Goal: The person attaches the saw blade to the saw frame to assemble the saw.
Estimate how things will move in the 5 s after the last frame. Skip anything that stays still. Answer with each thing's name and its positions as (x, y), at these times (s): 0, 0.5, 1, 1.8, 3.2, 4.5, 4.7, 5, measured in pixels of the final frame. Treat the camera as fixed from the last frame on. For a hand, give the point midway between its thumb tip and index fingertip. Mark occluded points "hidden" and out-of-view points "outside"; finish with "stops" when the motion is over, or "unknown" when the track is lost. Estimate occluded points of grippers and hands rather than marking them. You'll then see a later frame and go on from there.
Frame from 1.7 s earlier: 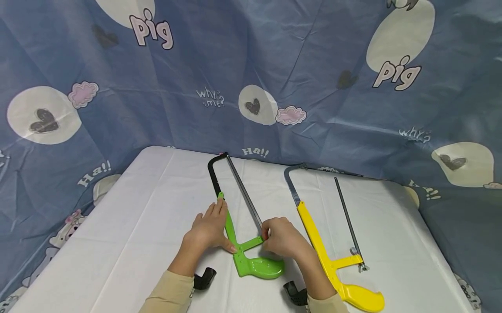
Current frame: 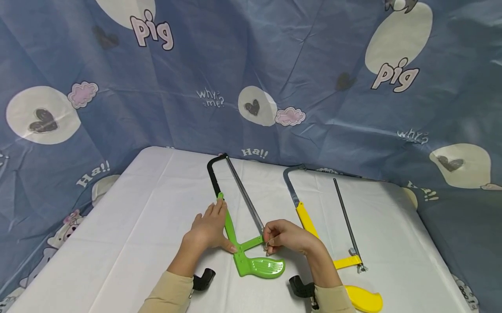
right hand: (263, 244) (263, 245) (262, 245) (256, 239) (270, 232) (322, 229) (328, 230) (336, 233)

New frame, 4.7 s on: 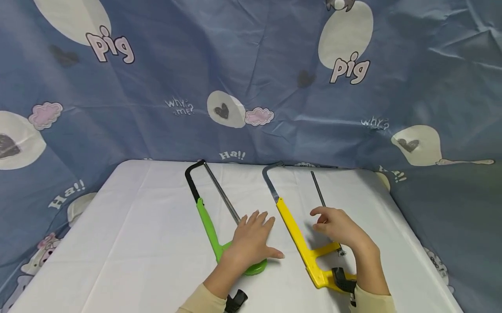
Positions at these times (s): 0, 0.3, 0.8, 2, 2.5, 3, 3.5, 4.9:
loose dark metal saw blade: (322, 201) (322, 201) (322, 201) (327, 209) (326, 209) (323, 211) (325, 211) (317, 196)
left hand: (273, 236) (280, 238) (286, 238) (297, 243) (298, 243) (295, 244) (295, 245) (298, 250)
right hand: (306, 222) (314, 224) (327, 226) (327, 231) (330, 230) (335, 232) (340, 239) (329, 218)

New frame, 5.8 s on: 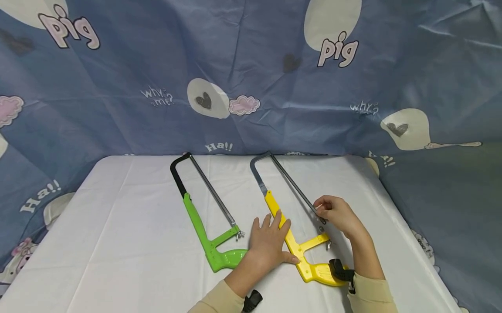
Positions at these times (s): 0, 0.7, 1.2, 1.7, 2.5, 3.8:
right hand: (310, 209) (312, 216) (312, 219) (313, 221) (322, 229) (324, 243)

